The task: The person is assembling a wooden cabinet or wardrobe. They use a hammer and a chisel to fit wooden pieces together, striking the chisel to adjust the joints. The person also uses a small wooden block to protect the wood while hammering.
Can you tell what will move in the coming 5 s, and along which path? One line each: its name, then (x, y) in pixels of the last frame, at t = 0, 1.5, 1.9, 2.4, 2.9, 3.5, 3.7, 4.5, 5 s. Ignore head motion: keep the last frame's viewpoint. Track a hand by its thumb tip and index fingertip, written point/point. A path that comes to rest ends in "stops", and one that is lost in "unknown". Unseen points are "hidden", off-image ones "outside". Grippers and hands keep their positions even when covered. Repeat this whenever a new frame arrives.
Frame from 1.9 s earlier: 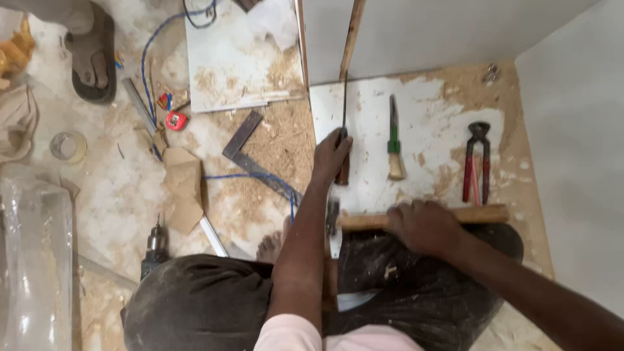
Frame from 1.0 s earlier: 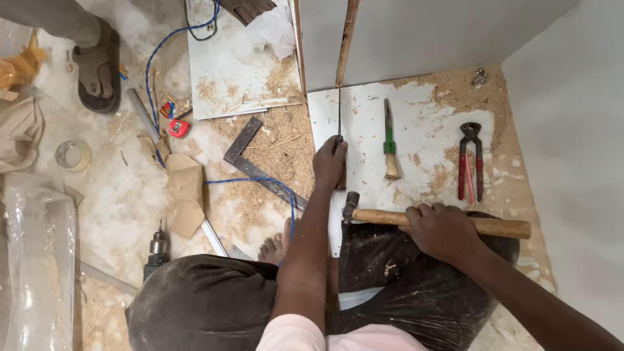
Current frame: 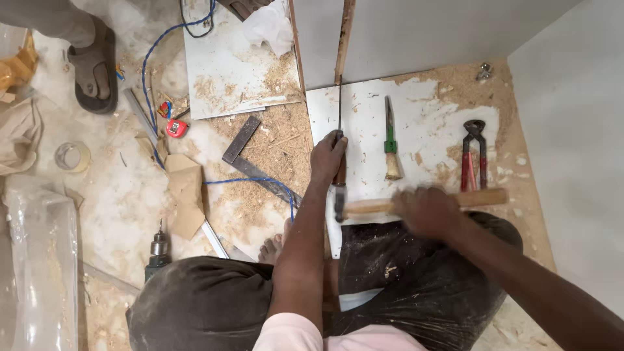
ball-peen hammer with wooden handle: (421, 203) (457, 213) (463, 211) (469, 205) (478, 212) (480, 214) (484, 212) (466, 199) (497, 185)
chisel with dark brown handle: (340, 135) (352, 143) (351, 138) (354, 132) (354, 134) (355, 132) (355, 131) (353, 130) (347, 131)
left hand: (344, 140)/(337, 134) (365, 155)/(351, 144) (362, 146)/(349, 133) (367, 142)/(350, 126) (365, 143)/(351, 127) (367, 141)/(353, 127) (367, 140)/(352, 126) (365, 141)/(352, 125) (359, 142)/(348, 122)
right hand: (394, 220)/(402, 208) (448, 214)/(446, 223) (452, 211)/(449, 219) (455, 209)/(461, 209) (453, 219)/(469, 205) (453, 228)/(464, 204) (454, 227)/(465, 202) (441, 210)/(450, 190) (452, 194)/(475, 178)

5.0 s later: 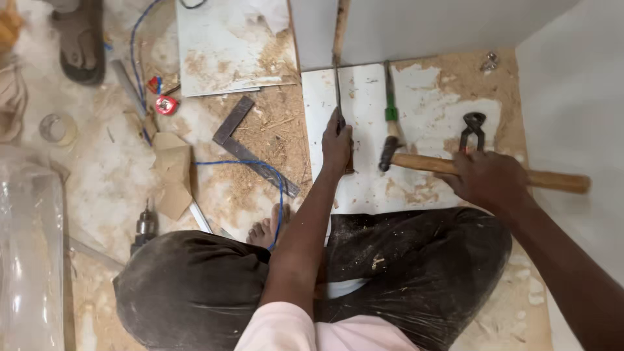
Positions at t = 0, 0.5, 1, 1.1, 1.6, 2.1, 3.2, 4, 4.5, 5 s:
ball-peen hammer with wooden handle: (485, 172) (469, 188) (469, 187) (469, 188) (462, 169) (451, 190) (478, 189) (479, 188) (461, 191) (459, 160)
chisel with dark brown handle: (340, 118) (346, 118) (345, 119) (345, 119) (344, 117) (344, 120) (354, 120) (348, 118) (346, 117) (345, 114)
left hand: (352, 129)/(342, 109) (356, 129)/(342, 112) (354, 127)/(342, 113) (354, 127)/(342, 112) (353, 126)/(343, 108) (352, 128)/(345, 111) (359, 123)/(360, 120) (354, 121)/(356, 117) stops
right hand: (441, 180)/(463, 165) (434, 197)/(449, 181) (430, 199)/(449, 184) (432, 202)/(450, 186) (435, 190)/(440, 177) (428, 208)/(431, 189) (439, 199)/(456, 183) (440, 199)/(457, 181) (432, 211)/(441, 190) (430, 188)/(438, 168)

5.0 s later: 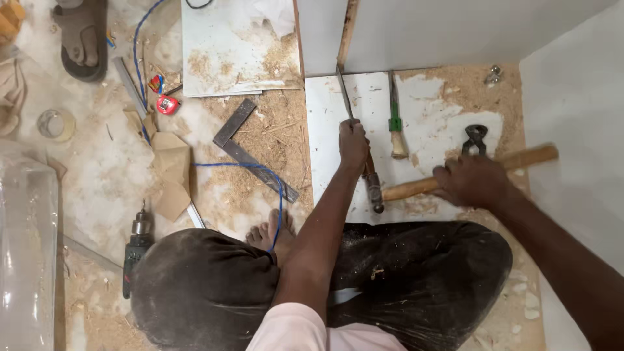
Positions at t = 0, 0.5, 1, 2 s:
ball-peen hammer with wooden handle: (463, 175) (502, 200) (471, 213) (443, 206)
right hand: (433, 200)/(441, 182) (457, 201)/(480, 188) (435, 216)/(455, 202) (415, 216)/(427, 201)

